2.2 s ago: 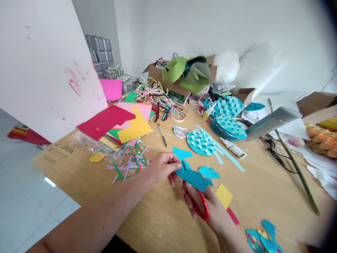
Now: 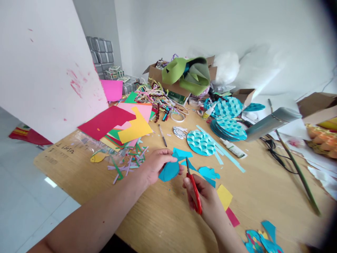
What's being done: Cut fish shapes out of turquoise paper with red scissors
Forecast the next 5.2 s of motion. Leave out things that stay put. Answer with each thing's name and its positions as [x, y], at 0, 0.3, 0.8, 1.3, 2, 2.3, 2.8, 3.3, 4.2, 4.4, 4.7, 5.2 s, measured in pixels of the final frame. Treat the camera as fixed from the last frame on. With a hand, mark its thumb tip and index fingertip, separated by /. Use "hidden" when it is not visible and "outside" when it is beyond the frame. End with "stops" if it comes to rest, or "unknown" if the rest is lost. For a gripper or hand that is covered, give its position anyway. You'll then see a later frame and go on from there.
turquoise paper fish cutout: [170, 171] [167, 170] [166, 170] [168, 168] [179, 154] [172, 154] stops
left hand: [179, 160]/[176, 158] [180, 161]/[178, 161] [180, 162]/[179, 160] [180, 158]/[180, 163] [188, 163]/[187, 159] [186, 160]/[184, 160] [185, 160]/[180, 162] [184, 160]/[180, 162] [185, 162]/[183, 164] stops
right hand: [182, 178]/[187, 191] [184, 177]/[186, 193] [185, 178]/[182, 195] [186, 177]/[185, 194] [190, 171]/[182, 184] [182, 174]/[179, 190] [180, 176]/[176, 192] [181, 177]/[175, 189] [182, 175]/[178, 192] [182, 176]/[177, 190] stops

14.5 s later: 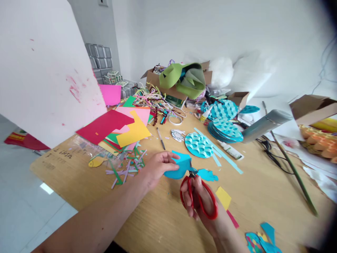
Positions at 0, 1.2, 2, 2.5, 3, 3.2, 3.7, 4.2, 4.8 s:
turquoise paper fish cutout: [178, 167] [177, 184] [177, 185] [176, 183] [176, 183] stops
left hand: [182, 167]/[179, 159] [187, 173]/[180, 175] [187, 173]/[180, 175] [183, 169]/[180, 171] stops
right hand: [194, 174]/[182, 191] [188, 179]/[181, 199] [187, 179]/[181, 199] [186, 179]/[182, 198] [184, 180]/[181, 198] [184, 181]/[182, 199] stops

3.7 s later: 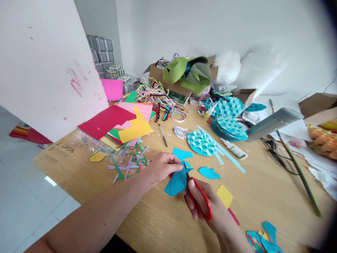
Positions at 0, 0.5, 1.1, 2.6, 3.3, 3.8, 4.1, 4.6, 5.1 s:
red scissors: [196, 195] [197, 195] [197, 195] [198, 197] [198, 197] [206, 188] [201, 187] [199, 187] [198, 187]
turquoise paper fish cutout: [177, 181] [178, 181] [175, 181] [170, 181] [171, 180] [186, 164] [180, 155] [181, 162] [179, 157]
left hand: [186, 167]/[181, 169] [186, 167]/[181, 169] [186, 169]/[181, 170] [186, 173]/[181, 172] [187, 172]/[181, 171] [182, 171]/[178, 169] [172, 152]/[173, 152] [179, 151]/[183, 159] [186, 163]/[188, 165]
right hand: [186, 179]/[184, 197] [186, 178]/[184, 196] [186, 179]/[184, 198] [184, 184]/[188, 202] [187, 182]/[186, 201] [200, 170]/[192, 186] [195, 171]/[190, 186] [192, 171]/[187, 185] [190, 172]/[186, 185]

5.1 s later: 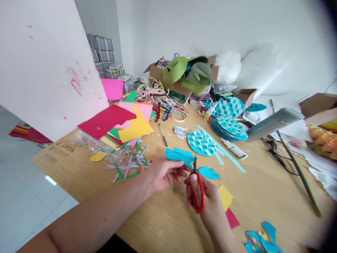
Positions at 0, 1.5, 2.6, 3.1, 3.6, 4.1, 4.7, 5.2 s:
red scissors: [197, 187] [192, 193] [192, 196] stops
left hand: [186, 163]/[188, 165] [182, 164]/[181, 169] [184, 172]/[180, 174] [185, 171]/[179, 174] [185, 171]/[179, 174] [185, 172]/[179, 174] [184, 168]/[176, 168] [185, 168]/[177, 168]
right hand: [190, 172]/[186, 184] [183, 177]/[179, 192] [182, 182]/[181, 197] [182, 182]/[180, 197] [181, 183]/[181, 198] [179, 185]/[186, 201] [182, 181]/[184, 199] [179, 184]/[186, 201]

